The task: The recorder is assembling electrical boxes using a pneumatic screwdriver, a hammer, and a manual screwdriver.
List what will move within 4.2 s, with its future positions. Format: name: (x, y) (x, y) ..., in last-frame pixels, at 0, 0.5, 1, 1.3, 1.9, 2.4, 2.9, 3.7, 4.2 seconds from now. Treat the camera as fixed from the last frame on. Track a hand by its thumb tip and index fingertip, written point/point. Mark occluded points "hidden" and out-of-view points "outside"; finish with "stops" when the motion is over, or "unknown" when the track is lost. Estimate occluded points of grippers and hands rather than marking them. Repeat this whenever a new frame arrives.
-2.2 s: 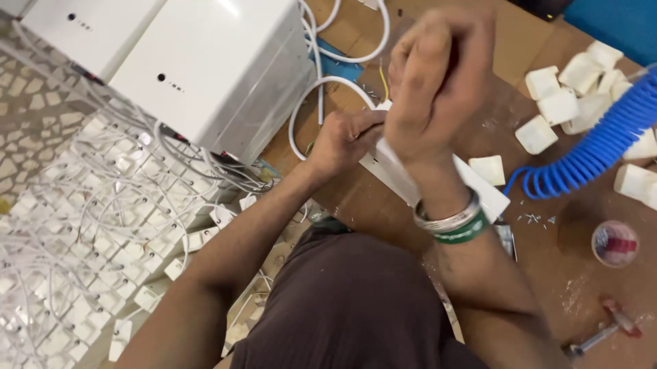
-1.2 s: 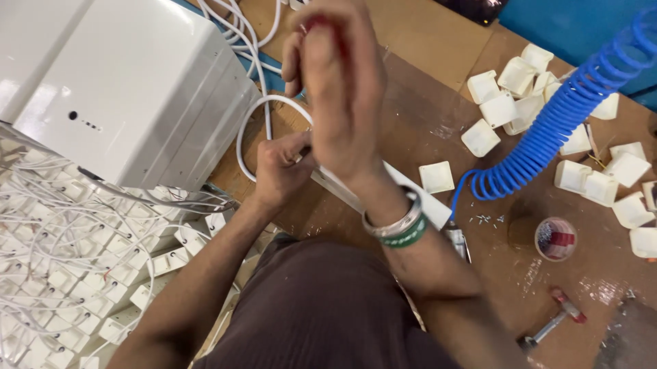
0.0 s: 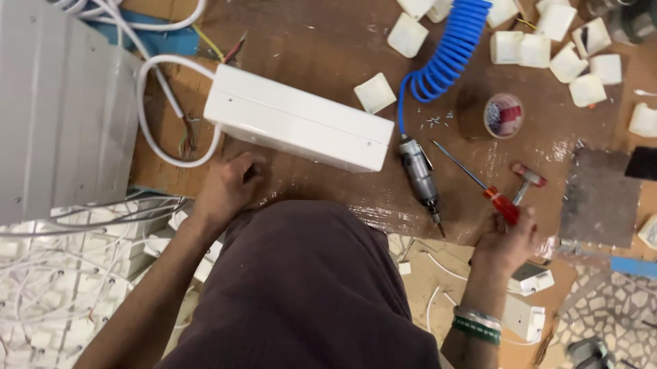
white metal electrical box with cable: (298, 118) (298, 118) (298, 118) (298, 118) (298, 118) (294, 116) (307, 122) (314, 113) (315, 108)
red-handled manual screwdriver: (485, 191) (457, 205) stops
silver pneumatic screwdriver with blue coiled hose: (420, 178) (430, 169) (473, 152) (451, 154) (420, 160) (385, 168) (352, 184) (296, 219) (303, 204)
left hand: (259, 179)/(263, 165) (286, 177)/(286, 162) (303, 186)/(300, 167) (329, 199)/(327, 175) (416, 158)/(390, 137) (380, 165)/(360, 157) (392, 173)/(378, 167) (389, 179)/(377, 175) (380, 169)/(365, 159)
right hand: (533, 211)/(527, 214) (407, 174)/(446, 155) (463, 150)/(459, 139) (437, 154)/(426, 150) (399, 160)/(410, 156) (385, 165)/(406, 148) (391, 173)/(413, 176) (389, 172)/(407, 181) (388, 166)/(405, 170)

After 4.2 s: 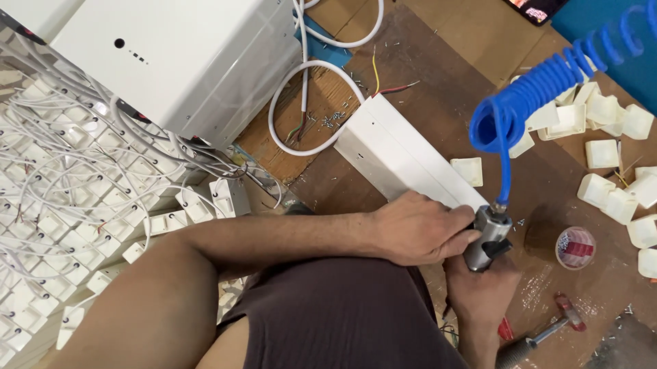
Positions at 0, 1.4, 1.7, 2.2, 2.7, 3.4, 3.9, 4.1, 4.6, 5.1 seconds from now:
silver pneumatic screwdriver with blue coiled hose: (488, 240) (576, 267) (572, 268) (566, 216) (546, 178) (532, 170) (518, 165) (510, 159) (500, 135) (500, 90)
small metal screw: hidden hidden hidden hidden hidden (377, 169) (379, 159) (377, 159) (380, 148) (385, 123)
left hand: (472, 240)/(454, 226) (327, 117)/(327, 114) (306, 127)/(313, 114) (302, 136)/(301, 134) (299, 133)/(300, 132) (362, 165)/(377, 162) (363, 157)/(375, 157) (362, 158)/(375, 157) (374, 152)/(379, 125) (388, 133)/(381, 86)
right hand: (457, 241)/(468, 251) (547, 244)/(573, 237) (593, 251)/(589, 232) (634, 195)/(599, 174) (616, 153)/(573, 136) (580, 144)/(559, 136) (549, 140)/(556, 117) (540, 134)/(554, 104) (500, 120)/(512, 88) (456, 80)/(460, 66)

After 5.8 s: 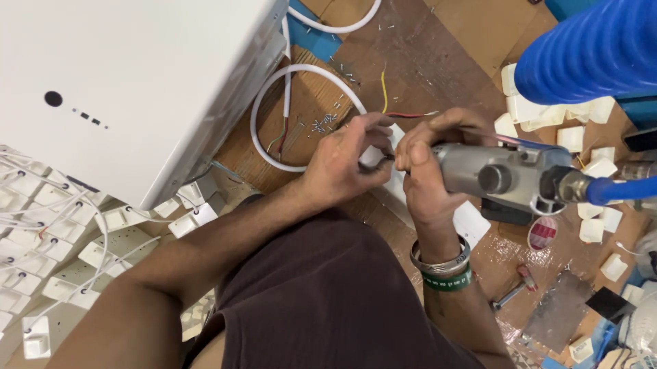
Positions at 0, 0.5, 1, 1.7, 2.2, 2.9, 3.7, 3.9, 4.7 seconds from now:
white metal electrical box with cable: (416, 184) (407, 185) (405, 186) (422, 195) (424, 196) (423, 177) (374, 205) (370, 208) (402, 195)
silver pneumatic screwdriver with blue coiled hose: (488, 172) (499, 168) (490, 165) (484, 156) (582, 251) (504, 258) (489, 272) stops
left hand: (387, 165)/(383, 116) (388, 165)/(382, 114) (388, 165)/(382, 113) (389, 165)/(387, 120) (385, 180)/(390, 133) (406, 156)/(409, 102) (356, 140)/(336, 153) (362, 170)/(338, 165) (354, 222)/(362, 152)
right hand: (419, 140)/(443, 124) (431, 142)/(447, 128) (424, 138)/(452, 117) (428, 128)/(451, 118) (633, 241)/(601, 220) (490, 261)/(519, 274) (451, 229)/(410, 222) (439, 231)/(411, 226) (415, 239)/(435, 209)

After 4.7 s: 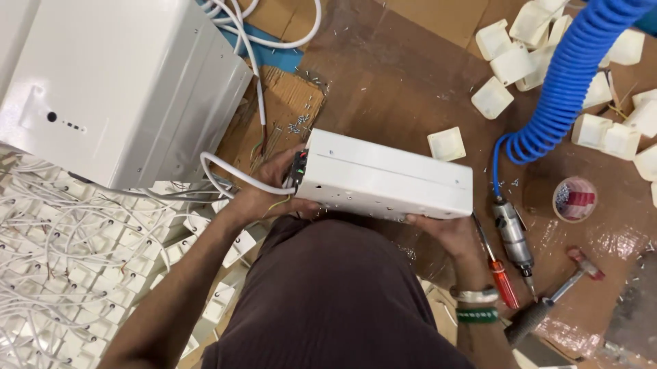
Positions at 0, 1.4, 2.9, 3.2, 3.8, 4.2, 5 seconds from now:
white metal electrical box with cable: (385, 176) (194, 83) outside stops
left hand: (315, 212)/(312, 145) (45, 190)/(99, 170) outside/(11, 190) (141, 154)/(148, 161) outside outside (275, 24)/(272, 14)
right hand: (406, 217)/(423, 181) (248, 136)/(246, 40) (135, 15)/outside (285, 92)/(288, 79) outside outside outside

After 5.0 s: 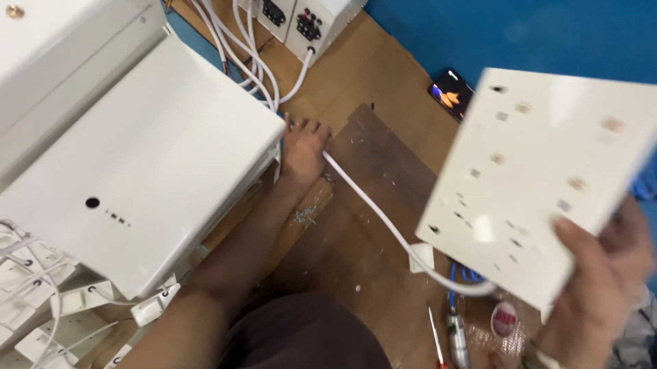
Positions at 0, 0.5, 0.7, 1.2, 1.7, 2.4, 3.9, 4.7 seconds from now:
white metal electrical box with cable: (544, 184) outside outside (397, 342) (398, 326) (425, 321) (391, 311) (391, 311)
silver pneumatic screwdriver with blue coiled hose: (458, 343) (458, 343) (458, 343) (458, 343) (458, 343) (458, 343) outside outside
left hand: (326, 143)/(326, 136) (334, 236)/(322, 232) (287, 363)/(285, 351) outside (308, 242)/(309, 229) (377, 257)/(385, 261) (272, 217)/(270, 217) outside
right hand: (542, 211)/(584, 166) outside outside/(538, 368) (398, 345)/(429, 294) (452, 350)/(480, 325) (490, 366)/(464, 334) outside outside

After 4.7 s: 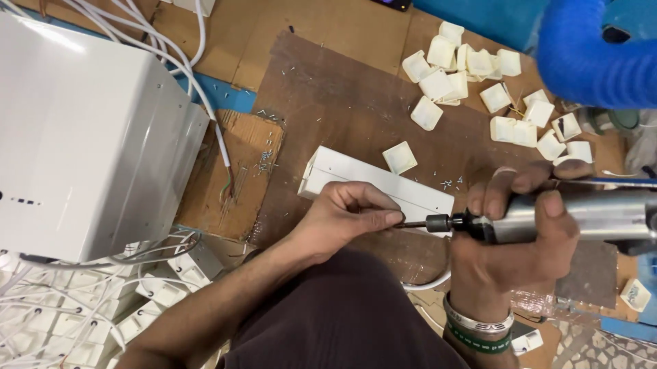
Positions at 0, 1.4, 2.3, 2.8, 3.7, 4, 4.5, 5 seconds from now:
silver pneumatic screwdriver with blue coiled hose: (554, 219) (604, 205) (520, 201) (528, 208) (534, 210) (532, 208) (530, 204) (536, 196)
small metal screw: (400, 223) (442, 211) hidden hidden hidden hidden hidden hidden
left hand: (389, 218)/(394, 212) (436, 217)/(452, 171) (433, 216)/(441, 173) (436, 220)/(443, 177) (438, 221)/(446, 173) (437, 222)/(445, 173) (438, 220)/(442, 175) (442, 211)/(447, 180)
right hand: (545, 205)/(556, 186) (560, 180)/(583, 166) (473, 185)/(510, 168) (476, 193)/(491, 177) (477, 192)/(492, 181) (476, 193)/(495, 174) (471, 200)/(479, 174) (487, 221)/(495, 186)

